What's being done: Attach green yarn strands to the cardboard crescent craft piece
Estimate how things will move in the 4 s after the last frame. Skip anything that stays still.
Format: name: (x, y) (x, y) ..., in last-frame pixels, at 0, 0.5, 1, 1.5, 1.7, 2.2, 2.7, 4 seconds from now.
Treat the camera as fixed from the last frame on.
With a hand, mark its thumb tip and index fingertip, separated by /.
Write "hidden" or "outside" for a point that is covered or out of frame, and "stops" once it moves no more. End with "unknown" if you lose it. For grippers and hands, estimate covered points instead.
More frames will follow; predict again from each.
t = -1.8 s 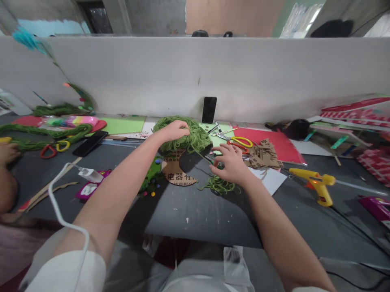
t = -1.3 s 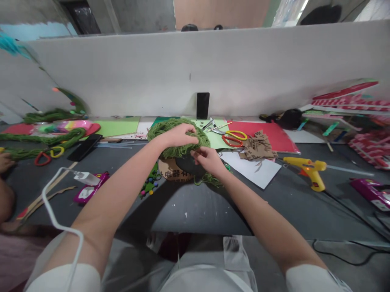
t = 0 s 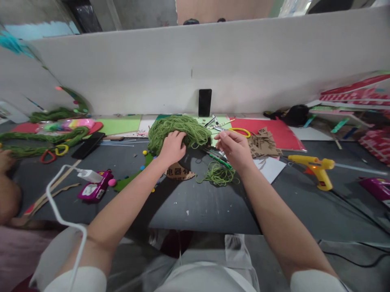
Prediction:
left hand: (183, 144)/(187, 137) (193, 144)/(199, 133) (189, 146)/(194, 136) (181, 140)/(185, 138) (180, 140)/(186, 143) (180, 141)/(180, 136) (175, 137)/(180, 132) (183, 137)/(187, 134)
right hand: (221, 133)/(217, 140) (220, 139)/(219, 146) (227, 132)/(226, 143) (234, 128)/(231, 138) (234, 129)/(232, 139) (237, 128)/(234, 138) (249, 121)/(245, 134) (194, 143)/(192, 137)

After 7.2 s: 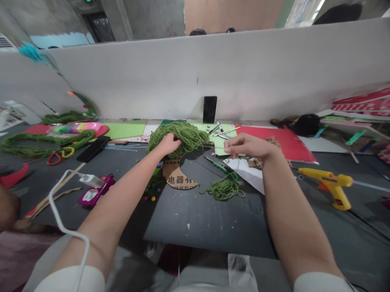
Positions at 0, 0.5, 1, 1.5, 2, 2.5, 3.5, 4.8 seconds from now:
left hand: (182, 141)/(182, 141) (181, 142)/(181, 143) (181, 143)/(179, 142) (181, 145)/(180, 143) (182, 145)/(182, 144) (181, 144)/(181, 146) stops
right hand: (225, 149)/(235, 153) (298, 100)/(301, 113) (271, 133)/(277, 139) (217, 161)/(224, 156) (183, 155)/(193, 159) (225, 145)/(227, 154) (315, 127)/(307, 137) (263, 146)/(263, 150)

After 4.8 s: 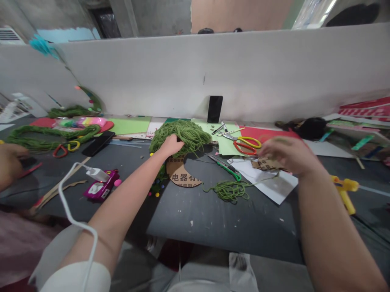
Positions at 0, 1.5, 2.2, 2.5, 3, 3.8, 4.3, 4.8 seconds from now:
left hand: (183, 143)/(182, 143) (183, 143)/(181, 143) (180, 141)/(177, 142) (179, 142)/(177, 142) (175, 141)/(174, 141) (169, 139)/(169, 139) (172, 139)/(171, 139) (184, 151)/(182, 141)
right hand: (269, 147)/(269, 151) (212, 143)/(214, 151) (213, 144)/(217, 151) (212, 150)/(220, 154) (210, 151)/(212, 150) (234, 133)/(241, 138) (245, 125)/(250, 132) (209, 161)/(211, 163)

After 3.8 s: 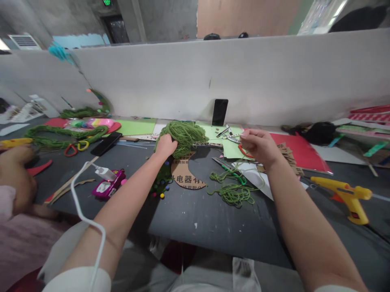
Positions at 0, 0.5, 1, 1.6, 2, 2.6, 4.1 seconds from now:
left hand: (174, 141)/(174, 141) (177, 140)/(176, 140) (189, 153)/(187, 143) (188, 158)/(190, 147) (188, 163)/(189, 158) (187, 142)/(192, 139) (191, 145)/(183, 130)
right hand: (240, 136)/(246, 142) (251, 129)/(256, 136) (214, 163)/(216, 166) (195, 156)/(193, 143) (200, 148)/(201, 137) (198, 144)/(195, 132) (223, 117)/(220, 131)

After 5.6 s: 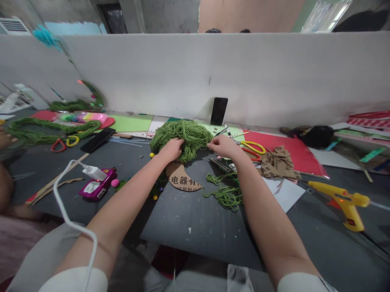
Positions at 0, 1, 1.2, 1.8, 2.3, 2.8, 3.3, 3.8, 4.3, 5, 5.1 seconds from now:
green yarn strand: hidden hidden hidden hidden hidden (183, 145) (162, 168) (160, 185) (142, 159) (145, 197) (138, 199)
left hand: (179, 148)/(185, 145) (177, 146)/(181, 147) (176, 146)/(181, 147) (175, 145)/(179, 145) (173, 146)/(179, 146) (180, 145)/(180, 146) (159, 179)/(150, 181) (154, 191)/(151, 201) (124, 164)/(130, 168) (169, 174)/(173, 175) unknown
right hand: (208, 146)/(212, 151) (212, 144)/(217, 149) (212, 143)/(218, 148) (214, 143)/(220, 148) (217, 142)/(224, 147) (199, 141)/(199, 142) (180, 158)/(179, 146) (182, 156)/(180, 149) (173, 161)/(176, 169) (71, 291)/(96, 277) (83, 287)/(99, 267)

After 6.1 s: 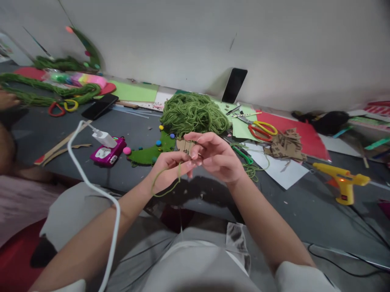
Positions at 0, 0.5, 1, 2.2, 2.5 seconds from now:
right hand: (205, 166)/(200, 145) (206, 163)/(203, 148) (204, 161)/(198, 144) (200, 160)/(196, 144) (195, 151)/(194, 143)

